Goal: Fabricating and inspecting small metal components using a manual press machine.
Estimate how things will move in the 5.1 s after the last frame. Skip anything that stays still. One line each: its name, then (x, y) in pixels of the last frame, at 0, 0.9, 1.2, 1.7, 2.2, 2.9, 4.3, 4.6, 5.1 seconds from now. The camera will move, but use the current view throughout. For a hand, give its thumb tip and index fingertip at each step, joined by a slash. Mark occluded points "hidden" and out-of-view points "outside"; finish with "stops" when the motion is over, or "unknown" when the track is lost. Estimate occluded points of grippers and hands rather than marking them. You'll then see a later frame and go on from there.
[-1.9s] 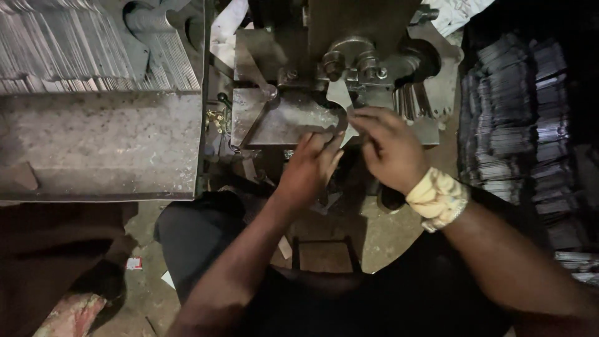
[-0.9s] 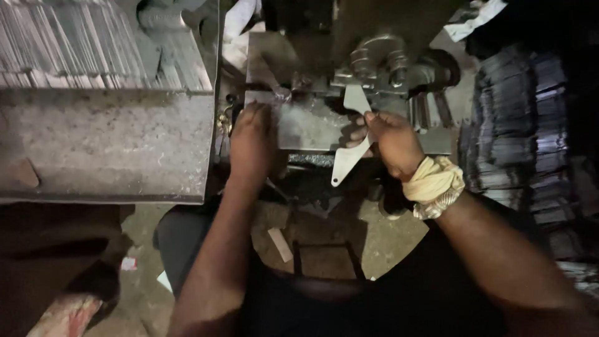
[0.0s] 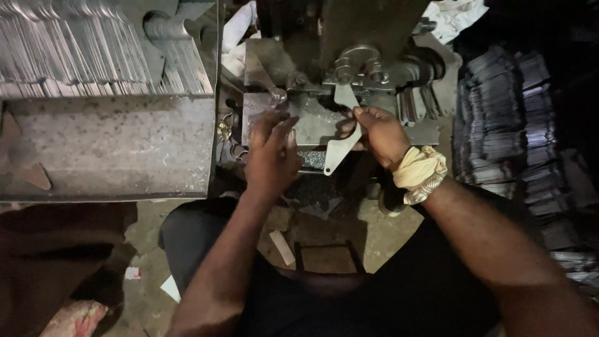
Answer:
curved flat metal plate: (352, 129) (452, 63) hidden hidden hidden hidden hidden hidden hidden
stack of punched metal plates: (429, 89) (429, 89) (429, 89) (419, 71) (426, 68) (421, 71) (414, 86) (414, 90) (413, 92)
left hand: (290, 137)/(292, 118) (353, 154)/(361, 141) (365, 162)/(375, 148) (453, 120)/(458, 70) (440, 110)/(468, 66) (424, 107)/(439, 64) (435, 104)/(433, 67) (424, 103)/(422, 58) (422, 70)/(419, 61)
right hand: (357, 108)/(346, 121) (473, 39)/(473, 32) (456, 70)/(454, 55) (455, 62)/(437, 70) (453, 60)/(427, 82) (465, 49)/(426, 66) (447, 57)/(434, 64) (439, 62)/(430, 58) (443, 61)/(431, 58)

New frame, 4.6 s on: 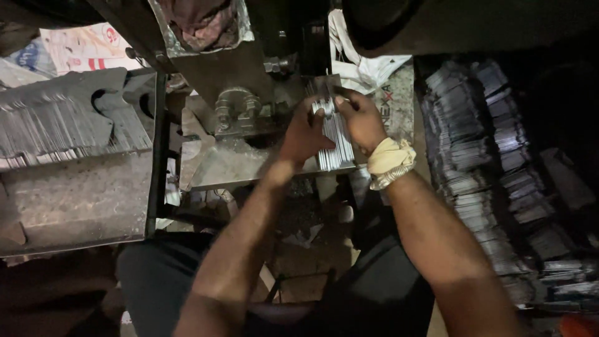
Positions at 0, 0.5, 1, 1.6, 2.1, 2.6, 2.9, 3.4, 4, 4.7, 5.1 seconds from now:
stack of punched metal plates: (330, 124) (329, 125) (322, 125) (318, 126) (317, 125) (316, 126) (315, 127) stops
left hand: (333, 135)/(323, 96) (323, 107)/(326, 98) (313, 108)/(303, 102) (318, 122)/(316, 98) (308, 104)/(314, 105) (309, 107)/(313, 107) (310, 110)/(315, 103) (306, 106)/(313, 107) (303, 107)/(309, 105) (297, 117)/(304, 104) (303, 116)/(298, 103)
right hand: (337, 99)/(333, 95) (343, 97)/(335, 94) (327, 102)/(321, 98) (317, 115)/(317, 95) (317, 118)/(318, 97) (319, 114)/(321, 99) (314, 117)/(313, 103) (307, 124)/(309, 102) (306, 124)/(310, 98) (302, 126)/(303, 99) (301, 128)/(303, 102)

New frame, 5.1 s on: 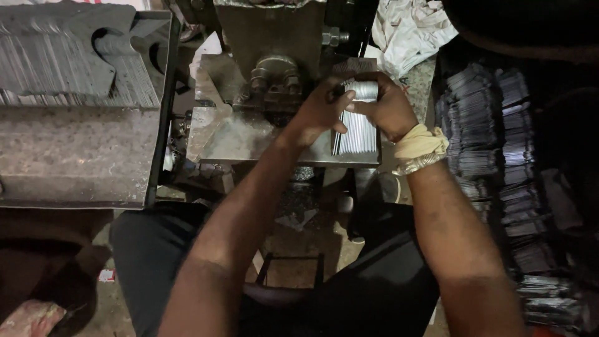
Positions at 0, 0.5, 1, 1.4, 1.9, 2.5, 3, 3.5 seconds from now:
stack of punched metal plates: (356, 108) (357, 107) (359, 105) (358, 106) (356, 108) (362, 106) (381, 117) (377, 126)
left hand: (354, 94)/(346, 78) (357, 94)/(355, 86) (354, 96)/(358, 80) (341, 86)/(346, 64) (338, 123)/(328, 92) (303, 244)/(308, 229) (310, 236)/(314, 217) (311, 237)/(315, 220)
right hand: (348, 106)/(354, 79) (352, 101)/(358, 83) (352, 102)/(372, 67) (340, 99)/(359, 78) (341, 96)/(378, 94) (350, 96)/(388, 88) (362, 93)/(388, 108) (353, 89)/(376, 95)

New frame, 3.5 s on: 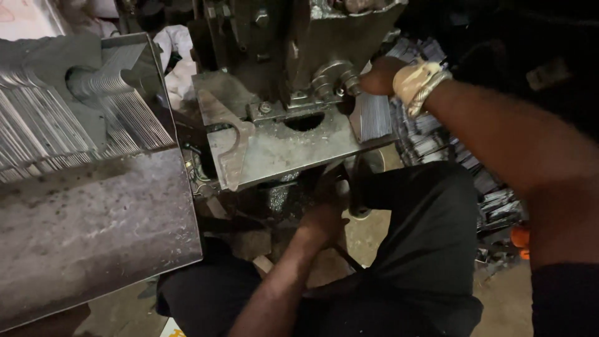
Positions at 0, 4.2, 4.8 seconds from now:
right hand: (350, 77)/(365, 78) outside unknown

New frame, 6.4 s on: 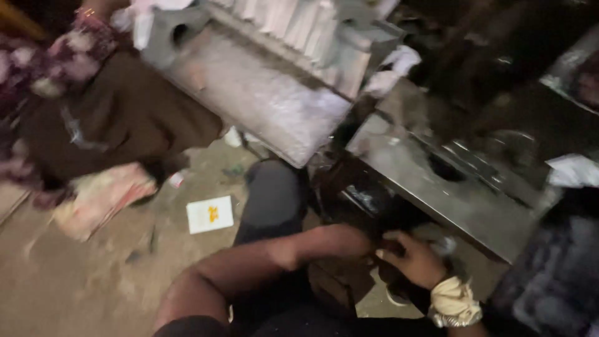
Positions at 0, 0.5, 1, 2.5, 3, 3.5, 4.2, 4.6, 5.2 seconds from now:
thick bunch of metal blanks: (178, 42) (178, 42) (97, 106) (96, 98) (169, 129) (194, 138) (210, 134) (288, 125) (344, 113)
left hand: (362, 262)/(364, 258) (184, 136)/(181, 124) (116, 112)/(99, 117) (108, 101)/(83, 91) (186, 118)/(167, 117) (210, 133)/(189, 116) (222, 129)/(208, 116) (303, 115)/(281, 95) (340, 121)/(333, 76)
right hand: (378, 259)/(383, 241) (333, 254)/(335, 236) (351, 274)/(355, 255) unknown

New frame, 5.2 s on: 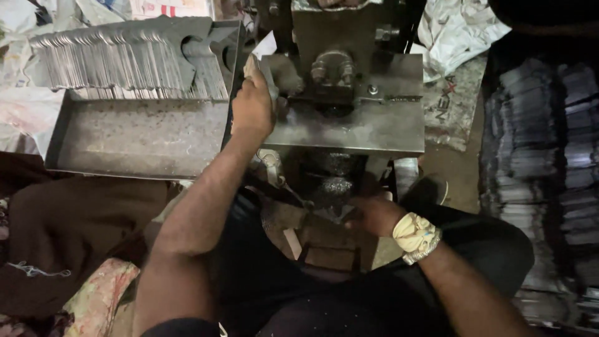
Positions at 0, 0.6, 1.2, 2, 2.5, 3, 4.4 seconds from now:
thick bunch of metal blanks: (262, 92) (268, 96) (241, 95) stops
small bunch of metal blanks: hidden hidden (163, 49) (179, 49) (187, 49) (156, 106) (170, 143)
left hand: (271, 102)/(250, 64) (265, 117)/(250, 85) (180, 89)/(186, 91) (185, 50)/(169, 38) (195, 49)/(176, 42) (162, 96)/(149, 90) (167, 127)/(171, 120)
right hand: (350, 224)/(349, 201) (348, 228)/(352, 203) (333, 231)/(334, 210) (329, 228)/(330, 208) (327, 224)/(329, 206) (326, 221)/(328, 200) (333, 222)/(337, 201)

